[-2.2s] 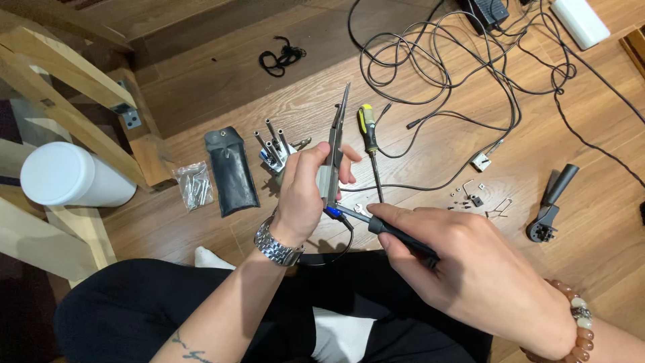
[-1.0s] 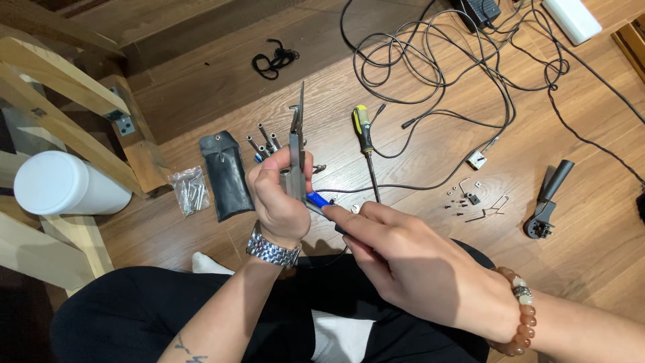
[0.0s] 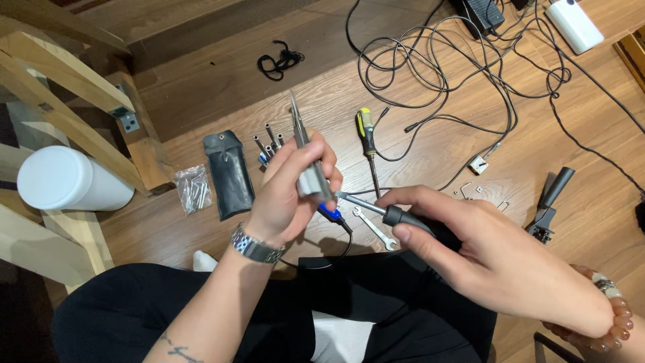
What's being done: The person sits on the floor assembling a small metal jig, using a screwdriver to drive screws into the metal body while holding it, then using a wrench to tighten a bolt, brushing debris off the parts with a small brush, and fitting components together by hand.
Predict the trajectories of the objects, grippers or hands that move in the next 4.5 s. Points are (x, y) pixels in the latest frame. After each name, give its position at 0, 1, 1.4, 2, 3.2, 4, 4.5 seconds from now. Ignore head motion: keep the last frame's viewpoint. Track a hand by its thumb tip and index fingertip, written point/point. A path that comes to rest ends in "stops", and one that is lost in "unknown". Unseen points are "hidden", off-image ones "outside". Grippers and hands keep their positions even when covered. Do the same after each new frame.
metal jig with needle tip: (307, 157) (318, 154) (319, 154) (340, 164) (332, 173) (333, 162) (323, 159)
black-handled screwdriver: (400, 217) (395, 207) (396, 209) (416, 218) (392, 212) (381, 208) (381, 219)
left hand: (319, 145)/(323, 160) (308, 121)/(317, 135) (306, 117)/(326, 134) (323, 117)/(331, 157) (348, 185)/(389, 133) (328, 133)/(355, 148) (319, 133)/(345, 152)
right hand: (399, 235)/(378, 205) (398, 220)/(381, 198) (398, 221)/(381, 197) (417, 235)/(396, 205) (353, 224)/(343, 245) (380, 206)/(367, 217) (367, 223)/(357, 221)

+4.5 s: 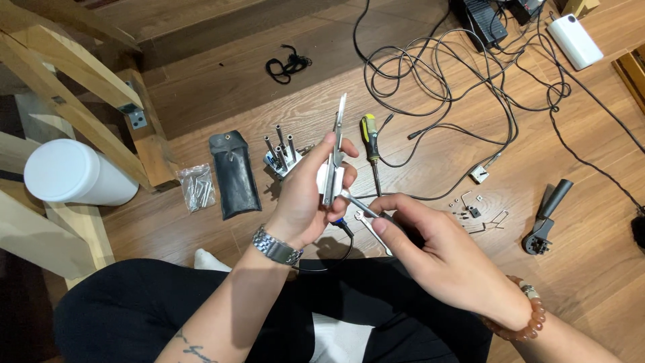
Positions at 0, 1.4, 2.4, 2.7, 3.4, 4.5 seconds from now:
metal jig with needle tip: (334, 161) (342, 165) (358, 169) (359, 173) (354, 170) (358, 180)
black-handled screwdriver: (389, 221) (409, 202) (409, 167) (410, 174) (409, 173) (415, 179)
left hand: (331, 135)/(355, 155) (339, 134)/(353, 175) (348, 153)/(357, 167) (350, 163)/(359, 171) (341, 169)/(349, 169) (343, 174)/(356, 179)
right hand: (375, 224)/(365, 222) (403, 214)/(389, 197) (366, 172)/(370, 174) (366, 179)/(370, 182) (363, 180)/(366, 185) (368, 188)/(368, 192)

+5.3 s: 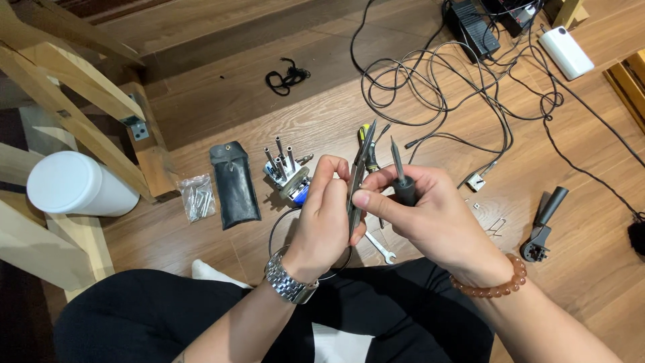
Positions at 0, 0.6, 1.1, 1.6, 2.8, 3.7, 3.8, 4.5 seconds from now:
metal jig with needle tip: (357, 185) (362, 192) (361, 192) (350, 197) (302, 171) (287, 160) (279, 161) (277, 166)
black-handled screwdriver: (403, 189) (413, 190) (407, 193) (399, 193) (379, 247) (343, 228) (340, 227) (361, 235)
left hand: (341, 184)/(348, 183) (345, 187)/(352, 189) (346, 192)/(350, 195) (341, 193)/(353, 199) (273, 178)/(320, 197) (260, 168)/(304, 183) (251, 170)/(300, 181) (278, 146)/(286, 176)
right hand: (356, 199)/(360, 201) (369, 202)/(375, 204) (361, 205)/(367, 211) (355, 200)/(360, 209) (356, 255)/(342, 244) (342, 251)/(315, 216) (328, 251)/(311, 213) (348, 249)/(328, 241)

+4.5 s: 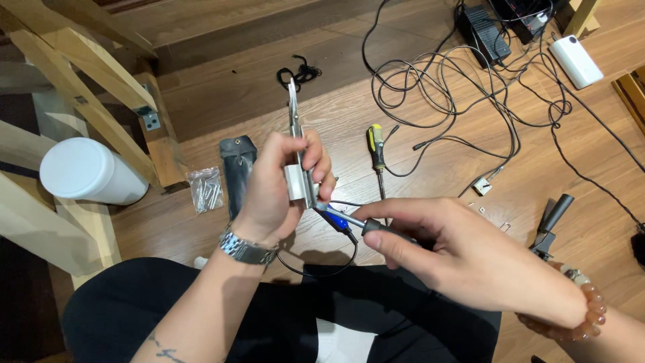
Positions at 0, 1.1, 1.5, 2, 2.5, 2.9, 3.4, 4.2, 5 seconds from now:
metal jig with needle tip: (298, 156) (289, 151) (283, 149) (297, 152) (310, 162) (327, 165) (336, 173) (329, 176) (320, 175)
black-handled screwdriver: (378, 228) (348, 224) (343, 220) (332, 212) (360, 228) (379, 236) (373, 238) (355, 239) (383, 245)
left hand: (300, 137)/(307, 167) (266, 113)/(307, 153) (253, 106)/(303, 143) (290, 119)/(309, 148) (300, 130)/(322, 155) (317, 131)/(341, 161) (324, 138)/(350, 171) (314, 137)/(340, 173) (298, 141)/(329, 170)
right hand: (366, 240)/(344, 233) (343, 232)/(312, 209) (337, 226)/(308, 204) (325, 213)/(306, 204) (354, 236)/(325, 220) (370, 242)/(340, 231) (368, 242)/(338, 229) (362, 262)/(344, 233) (386, 258)/(357, 238)

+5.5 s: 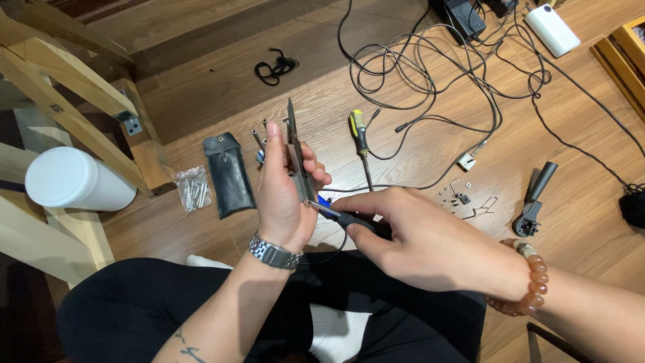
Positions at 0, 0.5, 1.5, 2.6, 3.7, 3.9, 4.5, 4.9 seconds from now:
metal jig with needle tip: (296, 159) (295, 164) (295, 170) (294, 169) (305, 174) (320, 181) (334, 186) (336, 184)
black-handled screwdriver: (351, 220) (330, 215) (343, 216) (340, 213) (376, 207) (389, 177) (382, 175) (388, 174)
left hand: (270, 125)/(303, 151) (266, 137)/(303, 161) (258, 149)/(300, 169) (253, 148)/(301, 165) (275, 146)/(310, 164) (299, 147)/(324, 172) (315, 153)/(343, 174) (317, 150)/(347, 170)
right hand: (352, 231)/(326, 218) (352, 241)/(339, 231) (353, 244)/(338, 221) (357, 230)/(350, 228) (382, 231)/(372, 210) (350, 191)/(344, 176) (343, 184)/(344, 188) (347, 183)/(347, 190)

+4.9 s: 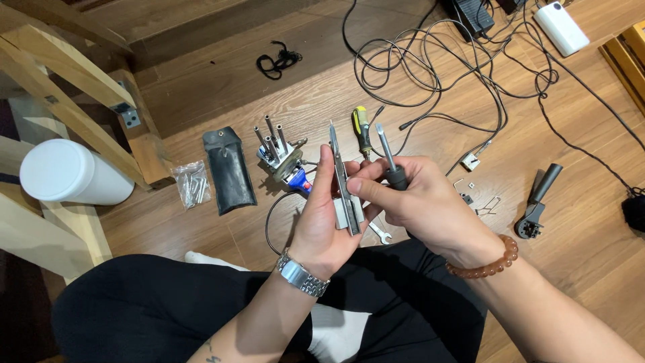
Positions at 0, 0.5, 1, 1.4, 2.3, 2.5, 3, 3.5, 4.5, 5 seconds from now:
metal jig with needle tip: (342, 185) (343, 187) (349, 188) (351, 188) (345, 182) (349, 183) (357, 186) (353, 185) (366, 178) (384, 168)
black-handled screwdriver: (396, 175) (393, 182) (395, 183) (398, 182) (409, 236) (406, 237) (399, 233) (397, 231) (423, 217) (435, 195)
left hand: (322, 149)/(353, 170) (328, 154)/(352, 178) (330, 156)/(358, 174) (338, 161)/(357, 173) (337, 150)/(351, 166) (342, 152)/(353, 167) (353, 154)/(361, 172) (346, 155)/(355, 169) (361, 148)/(371, 167) (380, 140)/(386, 151)
right hand: (353, 184)/(353, 191) (353, 188)/(356, 197) (361, 187)/(366, 195) (364, 184)/(361, 191) (414, 254)/(392, 227) (408, 256)/(383, 229) (392, 246)/(424, 252) (402, 247)/(430, 249) (449, 233)/(423, 225) (460, 202)/(450, 200)

